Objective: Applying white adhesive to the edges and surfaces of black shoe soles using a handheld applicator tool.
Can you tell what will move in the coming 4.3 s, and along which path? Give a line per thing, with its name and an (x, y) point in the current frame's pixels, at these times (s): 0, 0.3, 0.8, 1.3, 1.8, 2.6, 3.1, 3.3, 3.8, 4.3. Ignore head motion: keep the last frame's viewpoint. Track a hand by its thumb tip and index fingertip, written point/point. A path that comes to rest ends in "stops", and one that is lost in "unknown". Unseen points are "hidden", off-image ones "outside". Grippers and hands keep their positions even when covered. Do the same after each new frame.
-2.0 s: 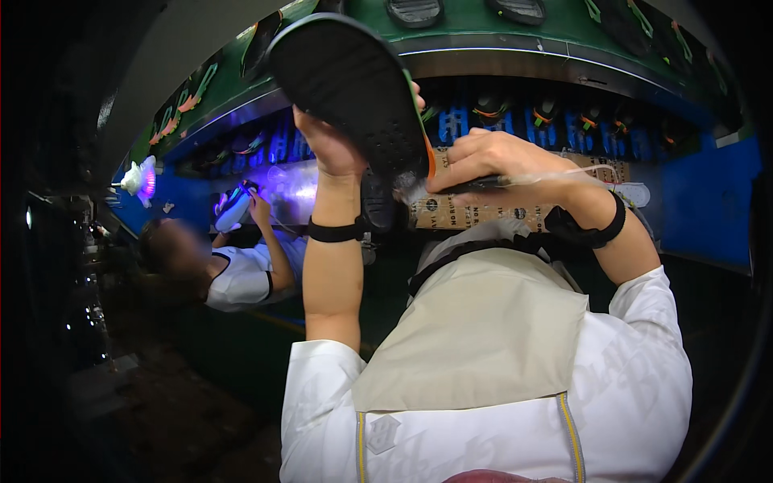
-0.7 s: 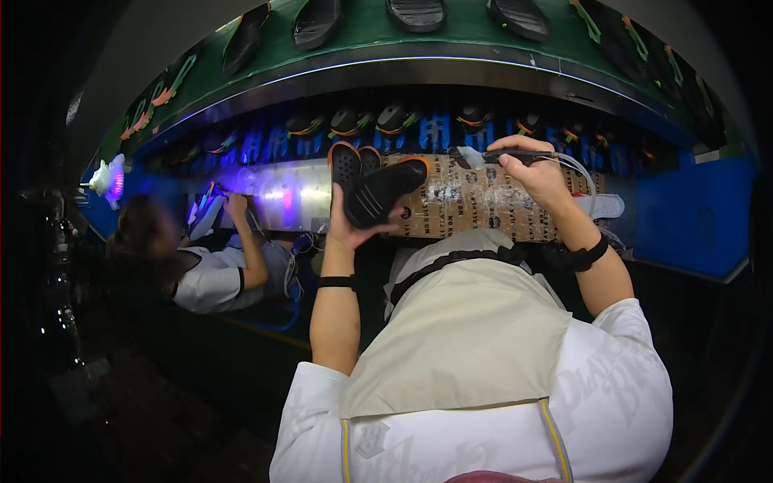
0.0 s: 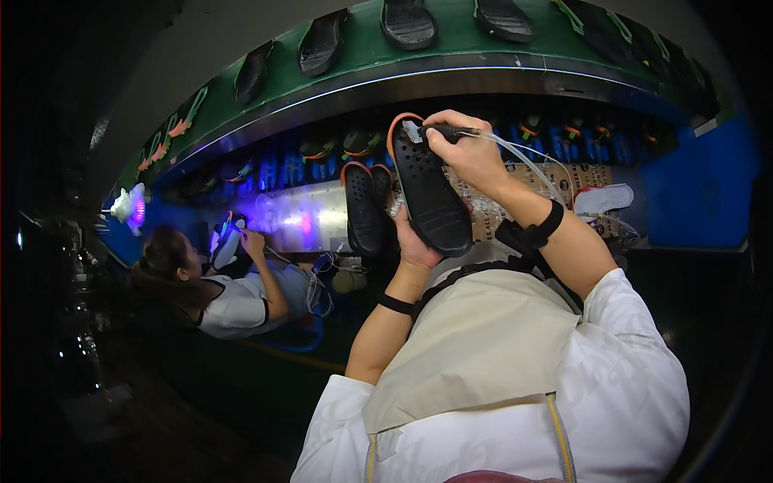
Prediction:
black shoe sole with orange and green trim: (428, 185) (414, 174) (419, 181) (397, 183) (382, 162) (338, 161) (335, 150) (364, 150) (413, 142) (408, 151)
black adhesive applicator brush with tube: (444, 132) (440, 199) (421, 146) (407, 173) (402, 193) (414, 221) (427, 223) (441, 254) (443, 243) (449, 219)
left hand: (402, 197)/(447, 183) (388, 194)/(418, 173) (389, 192)/(425, 165) (371, 191)/(406, 160) (363, 190)/(400, 159) (314, 191)/(363, 153) (295, 188)/(371, 148) (308, 175)/(386, 148) (359, 148)/(395, 137) (360, 149)/(396, 140)
right hand: (432, 135)/(428, 128) (433, 206)/(428, 195) (408, 149)/(400, 128) (401, 183)/(384, 166) (402, 204)/(385, 192) (422, 237)/(398, 232) (433, 238)/(409, 226) (445, 264)/(415, 255) (446, 253)/(416, 245) (447, 238)/(429, 227)

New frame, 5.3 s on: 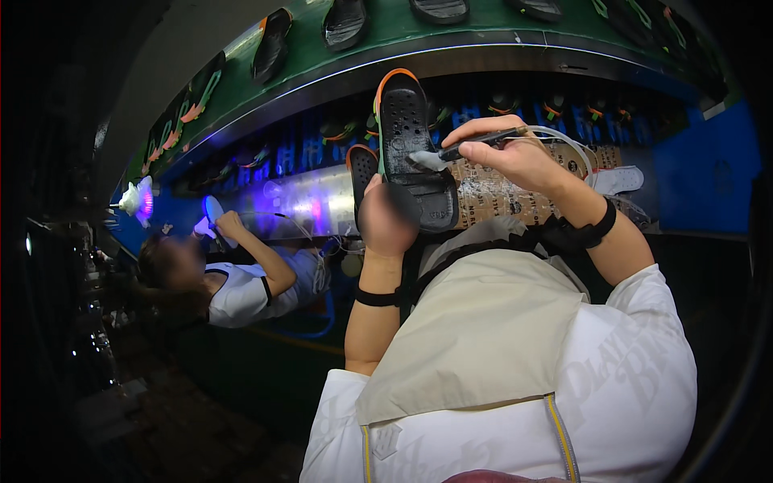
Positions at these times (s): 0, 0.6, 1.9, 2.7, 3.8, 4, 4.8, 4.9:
black shoe sole with orange and green trim: (411, 151) (378, 154) (325, 188) (333, 183) (409, 154) (404, 155) (409, 166) (427, 167)
black adhesive applicator brush with tube: (465, 146) (471, 163) (496, 163) (492, 152) (446, 111) (474, 109) (513, 131) (481, 119)
left hand: (372, 173)/(409, 148) (377, 194)/(381, 153) (315, 223)/(334, 176) (310, 208)/(333, 172) (377, 158)/(414, 134) (370, 160)/(408, 139) (378, 176)/(420, 154) (391, 176)/(433, 154)
right hand: (462, 150)/(449, 150) (458, 171)/(451, 168) (490, 166)/(485, 156) (486, 159)/(477, 146) (428, 146)/(428, 104) (468, 118)/(457, 98) (512, 134)/(500, 120) (486, 131)/(468, 111)

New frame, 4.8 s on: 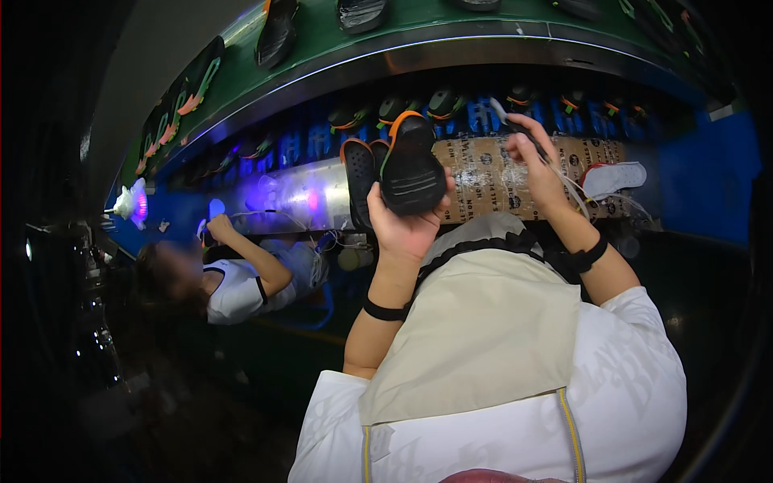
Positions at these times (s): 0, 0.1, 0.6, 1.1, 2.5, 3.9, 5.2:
black shoe sole with orange and green trim: (412, 163) (430, 164) (405, 123) (350, 164) (378, 201) (233, 71) (233, 71)
black adhesive applicator brush with tube: (519, 130) (490, 122) (421, 155) (548, 144) (531, 132) (540, 156) (529, 169)
left hand: (381, 176)/(424, 154) (394, 176)/(437, 152) (380, 163)/(413, 145) (324, 194)/(351, 156) (352, 225)/(385, 201) (273, 108)/(276, 101) (240, 103)/(233, 86)
right hand: (519, 134)/(507, 118) (494, 136)/(476, 112) (442, 186)/(403, 143) (541, 154)/(540, 130) (527, 141)/(523, 117) (531, 167)/(529, 145) (518, 173)/(525, 152)

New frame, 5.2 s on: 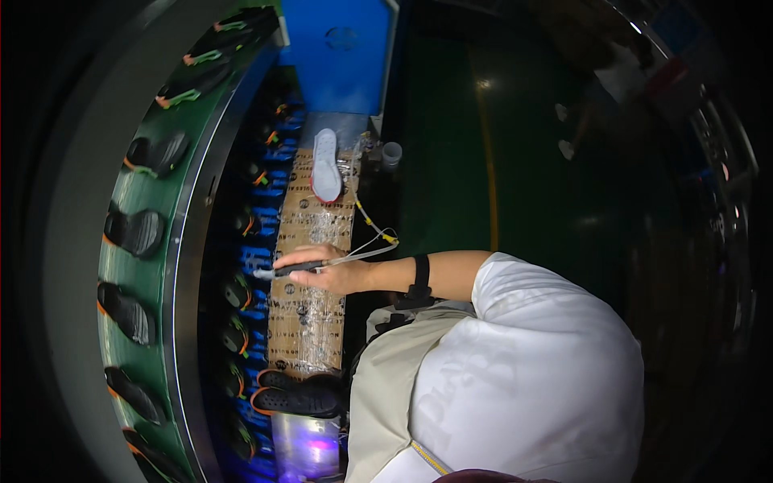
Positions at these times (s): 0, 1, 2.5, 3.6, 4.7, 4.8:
black shoe sole with orange and green trim: hidden outside (244, 376) (253, 416) (218, 405) (217, 399)
black adhesive applicator brush with tube: (294, 268) (263, 256) (248, 324) (287, 367) (274, 342) (265, 343)
left hand: (196, 472)/(179, 470) (227, 465)/(227, 448) (242, 402)/(224, 360) (253, 438)/(226, 395) (195, 442)/(183, 375) (191, 432)/(182, 372)
right hand: (295, 280)/(280, 267) (262, 262)/(256, 263) (258, 333)/(248, 339) (291, 372)/(276, 384) (292, 360)/(279, 377) (288, 360)/(274, 377)

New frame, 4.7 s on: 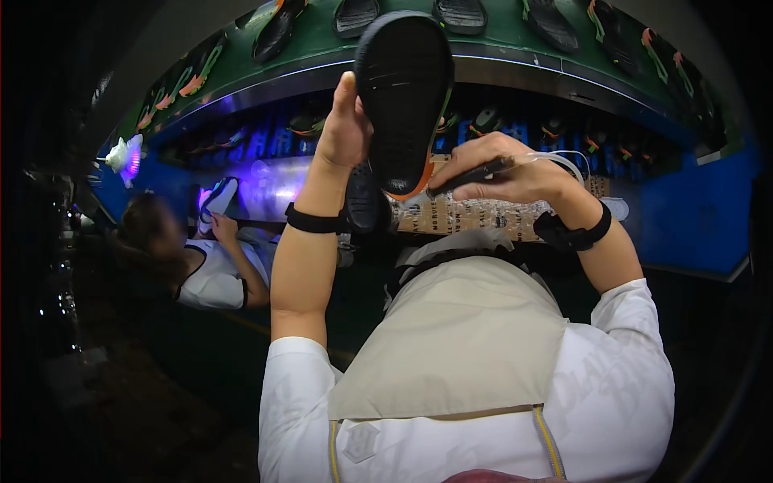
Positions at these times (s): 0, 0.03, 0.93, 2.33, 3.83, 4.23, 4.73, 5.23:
black shoe sole with orange and green trim: (405, 103) (411, 102) (385, 133) (408, 153) (370, 139) (348, 128) (331, 111) (396, 91)
black adhesive applicator brush with tube: (471, 175) (469, 165) (477, 172) (440, 187) (409, 154) (410, 206) (426, 202) (443, 182)
left hand: (331, 68)/(405, 62) (342, 64)/(407, 61) (336, 112)/(378, 100) (382, 163)/(415, 148) (346, 158)/(385, 133) (326, 157)/(373, 124) (304, 134)/(373, 105) (340, 102)/(408, 94)
right hand: (450, 195)/(428, 178) (450, 190)/(428, 172) (473, 185)/(460, 174) (442, 196)/(433, 183) (398, 163)/(384, 145) (411, 215)/(387, 209) (426, 217)/(404, 210) (441, 201)/(419, 183)

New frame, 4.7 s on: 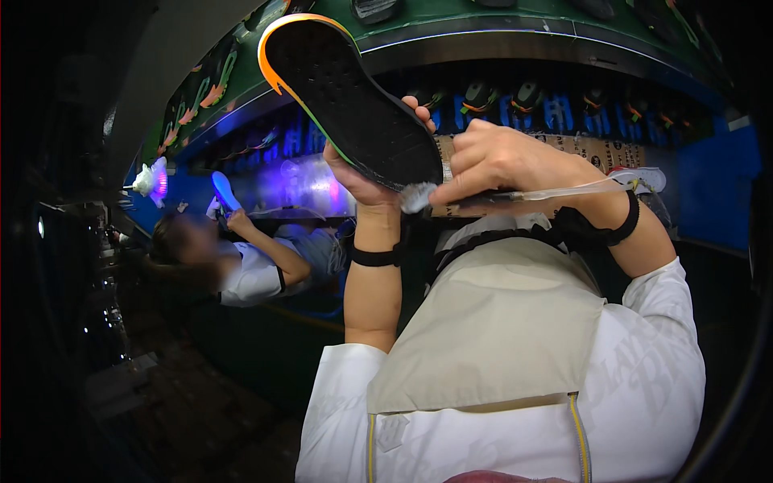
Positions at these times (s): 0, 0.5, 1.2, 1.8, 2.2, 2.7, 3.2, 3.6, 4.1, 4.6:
black shoe sole with orange and green trim: (350, 106) (416, 77) (451, 96) (432, 136) (416, 136) (411, 149) (394, 146) (382, 133) (359, 150) (350, 167)
black adhesive applicator brush with tube: (465, 197) (481, 172) (480, 168) (459, 162) (441, 167) (454, 108) (447, 155) (461, 135) (479, 123) (493, 133)
left hand: (326, 135)/(395, 94) (357, 98)/(431, 77) (387, 84)/(432, 82) (385, 139)/(428, 124) (372, 141)/(410, 126) (371, 153)/(422, 139) (354, 158)/(392, 137) (374, 163)/(377, 127) (331, 176)/(368, 144) (330, 193)/(360, 160)
right hand: (466, 213)/(442, 207) (481, 193)/(456, 176) (479, 192)/(461, 178) (462, 171)/(432, 157) (440, 179)/(418, 160) (443, 120)/(438, 113) (442, 170)/(432, 163) (450, 138)/(443, 129) (468, 130)/(460, 113) (488, 139)/(482, 123)

